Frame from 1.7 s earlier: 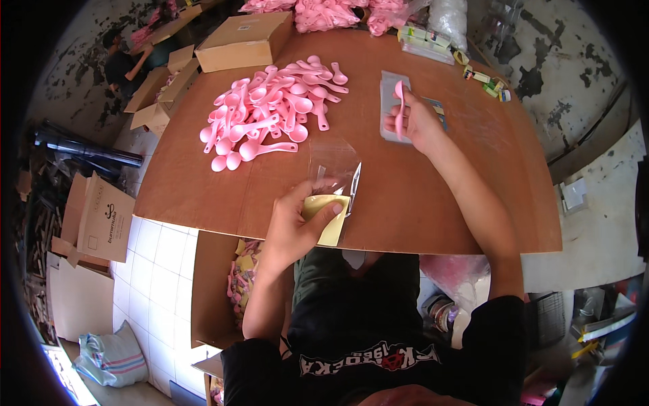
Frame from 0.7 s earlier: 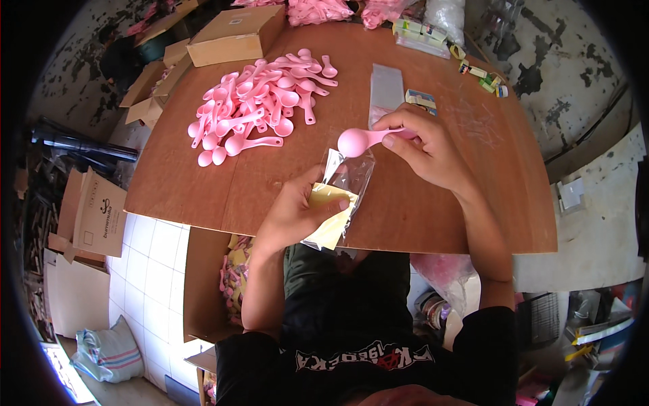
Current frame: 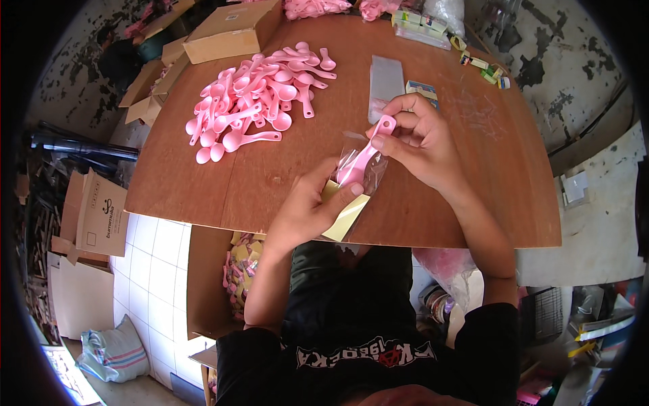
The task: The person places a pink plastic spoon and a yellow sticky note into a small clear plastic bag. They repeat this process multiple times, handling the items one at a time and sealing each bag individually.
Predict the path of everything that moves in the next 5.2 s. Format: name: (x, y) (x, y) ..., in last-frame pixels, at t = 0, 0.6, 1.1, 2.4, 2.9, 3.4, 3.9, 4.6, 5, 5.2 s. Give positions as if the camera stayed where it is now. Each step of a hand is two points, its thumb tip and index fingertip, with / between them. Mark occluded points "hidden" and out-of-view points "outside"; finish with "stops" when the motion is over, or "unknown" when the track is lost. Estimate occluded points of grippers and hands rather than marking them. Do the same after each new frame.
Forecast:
pink plastic spoon: (365, 155) (353, 193) (357, 200) (361, 137) (359, 158) (358, 159) (354, 162) (350, 161) (302, 282) hidden
small clear plastic bag: (354, 188) (353, 190) (356, 192) (367, 134) (346, 154) (348, 170) (345, 185) (340, 185) (292, 291) hidden
yellow paper card: (344, 211) (336, 208) hidden (359, 146) (345, 180) (349, 187) (344, 193) (340, 192) (286, 296) hidden
left hand: (360, 189)/(357, 167) (357, 195)/(354, 157) (352, 203)/(352, 165) (365, 181)/(331, 122) (361, 166)/(347, 135) (327, 152)/(329, 144) (317, 161)/(326, 151) (323, 165)/(319, 142) (280, 282)/(290, 252) (244, 281)/(237, 256)
right hand: (375, 144)/(373, 122) (366, 159)/(367, 147) (371, 159)/(372, 156) (384, 117)/(378, 111) (373, 149)/(365, 138) (370, 149)/(364, 142) (373, 155)/(364, 151) (361, 179)/(357, 160) (368, 173)/(361, 161) (378, 126)/(377, 117)

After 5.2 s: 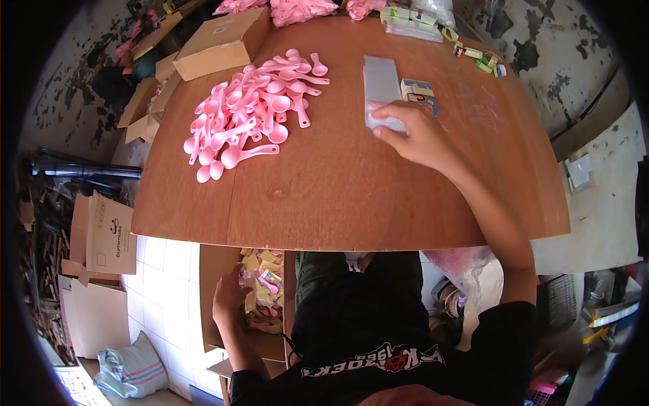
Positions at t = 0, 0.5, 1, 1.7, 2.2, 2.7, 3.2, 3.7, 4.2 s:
small clear plastic bag: hidden (381, 93) (375, 94) (342, 175) (337, 171) (335, 181) (333, 194) (305, 198) (297, 202)
yellow paper card: (419, 93) (419, 93) (419, 93) (419, 98) (415, 98) (357, 152) (330, 204) (303, 216) (295, 221)
left hand: (256, 292)/(248, 268) (327, 295)/(335, 277) (355, 228)/(362, 195) (337, 181)/(337, 171) (335, 168)/(333, 159) (342, 179)/(344, 173) (348, 188)/(343, 169) (323, 198)/(299, 160) (314, 201)/(287, 165)
right hand: (376, 130)/(375, 121) (383, 112)/(390, 100) (381, 134)/(381, 113) (425, 117)/(422, 106) (439, 100)/(438, 95) (385, 131)/(385, 126) (358, 194)/(346, 181) (326, 150)/(315, 144) (318, 133)/(312, 120)

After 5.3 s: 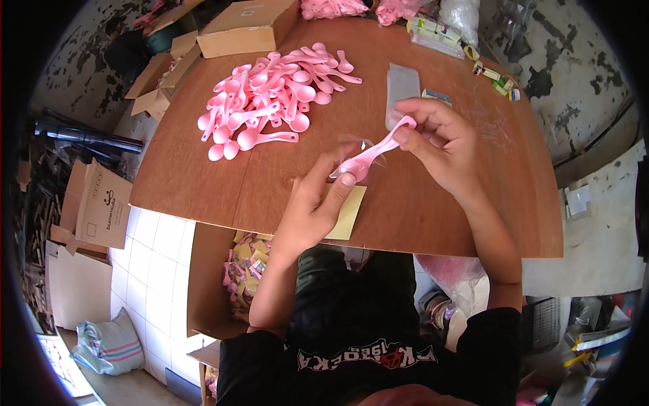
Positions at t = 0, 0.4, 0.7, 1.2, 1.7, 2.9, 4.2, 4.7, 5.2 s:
pink plastic spoon: (373, 152) (370, 187) (376, 199) (388, 209) (373, 181) (392, 177) (391, 175) (388, 174) (380, 170)
small clear plastic bag: (351, 189) (367, 190) (374, 195) (383, 203) (356, 171) (376, 178) (377, 198) (373, 198) (363, 195)
yellow paper card: (344, 212) (358, 213) (368, 215) (370, 223) (356, 203) (375, 203) (374, 203) (371, 203) (363, 200)
left hand: (353, 177)/(355, 150) (363, 174)/(371, 155) (366, 186)/(373, 172) (372, 199)/(382, 176) (328, 160)/(335, 157) (366, 177)/(359, 150) (347, 175)/(359, 168) (355, 179)/(358, 169) (352, 196)/(345, 155)
right hand: (398, 133)/(393, 116) (382, 163)/(385, 153) (392, 167)/(392, 159) (448, 141)/(443, 133) (470, 112)/(468, 102) (402, 164)/(396, 158) (410, 178)/(398, 174) (394, 191)/(393, 173) (390, 197)/(386, 173)

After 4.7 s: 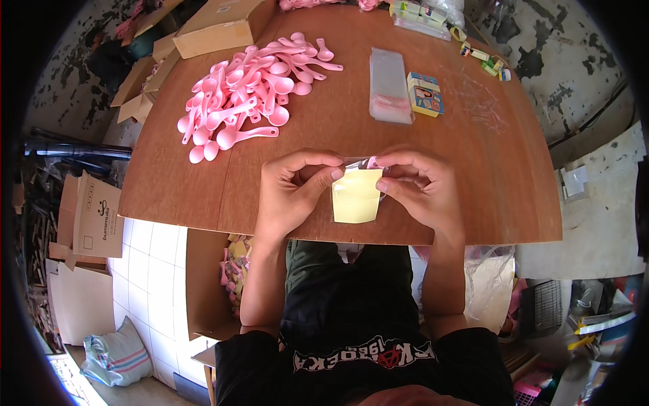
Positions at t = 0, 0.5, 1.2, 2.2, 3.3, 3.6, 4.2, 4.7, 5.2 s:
pink plastic spoon: (372, 163) (364, 160) (224, 255) hidden hidden hidden hidden hidden hidden
pink plastic spoon: (324, 51) (324, 51) (324, 51) (324, 51) (324, 51) (324, 51) (324, 51) (338, 48) (363, 92)
small clear plastic bag: (358, 190) (348, 188) (224, 258) hidden hidden hidden hidden hidden hidden
small clear plastic bag: hidden hidden (395, 85) (370, 127) (339, 193) (349, 178) (320, 175) (305, 180) (316, 173)
yellow paper card: (426, 92) (426, 92) (426, 92) (426, 92) (368, 151) (349, 191) (323, 190) (310, 205) (319, 198)
left hand: (338, 171)/(340, 160) (337, 189)/(327, 146) (247, 273)/(238, 253) (350, 138)/(357, 124) (348, 169)/(349, 149) (356, 173)/(359, 148) (337, 183)/(320, 139) (318, 191)/(304, 157) (328, 185)/(313, 150)
right hand: (381, 182)/(378, 163) (377, 188)/(370, 163) (409, 93)/(409, 81) (405, 129)/(399, 106) (401, 135)/(398, 128) (378, 176)/(371, 164) (347, 152)/(333, 149) (346, 56)/(340, 51) (372, 89)/(371, 85)

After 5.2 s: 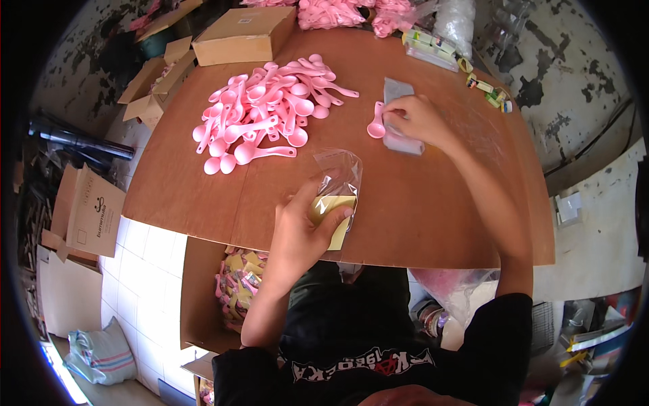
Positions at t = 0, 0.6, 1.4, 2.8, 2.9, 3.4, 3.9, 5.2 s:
pink plastic spoon: (377, 122) (366, 138) (390, 144) (372, 230) (376, 231) (360, 215) (372, 210) (339, 195)
small clear plastic bag: (337, 197) (348, 198) (357, 199) (368, 227) (372, 226) (360, 208) (373, 199) (354, 190)
yellow paper card: (334, 220) (344, 222) (351, 220) hidden hidden (353, 242) (365, 229) (356, 219)
left hand: (345, 209)/(333, 175) (362, 211)/(352, 176) (372, 213)/(357, 175) (372, 235)/(372, 194) (380, 235)/(385, 192) (371, 225)/(346, 172) (383, 219)/(360, 168) (346, 200)/(342, 174)
right hand: (386, 120)/(385, 115) (359, 121)/(365, 111) (412, 122)/(406, 95) (396, 187)/(398, 187) (402, 188)/(409, 187) (510, 105)/(503, 101) (425, 184)/(414, 146) (376, 188)/(368, 185)

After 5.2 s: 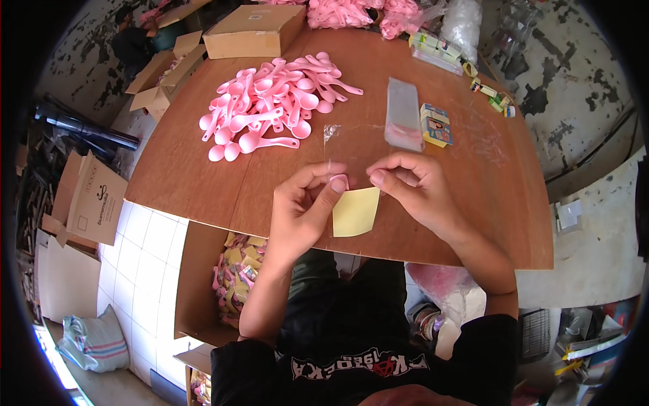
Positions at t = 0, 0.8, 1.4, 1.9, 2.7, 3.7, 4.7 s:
pink plastic spoon: (340, 186) (342, 183) (341, 182) (295, 229) (249, 276) hidden hidden
small clear plastic bag: (354, 183) (358, 210) (357, 211) (344, 224) (249, 276) hidden hidden
small clear plastic bag: hidden hidden hidden hidden (407, 115) (391, 186) (347, 191)
yellow paper card: (355, 211) (356, 219) (356, 218) (345, 231) (246, 280) hidden hidden
left hand: (345, 186)/(342, 161) (333, 178)/(344, 166) (343, 189)/(348, 176) (334, 222)/(331, 184) (232, 273)/(217, 254) (362, 184)/(373, 172) (336, 185)/(340, 179)
right hand: (375, 177)/(368, 174) (388, 178)/(381, 174) (385, 189)/(381, 180) (374, 213)/(372, 188) (372, 195)/(367, 183) (400, 181)/(395, 172) (449, 126)/(453, 125)

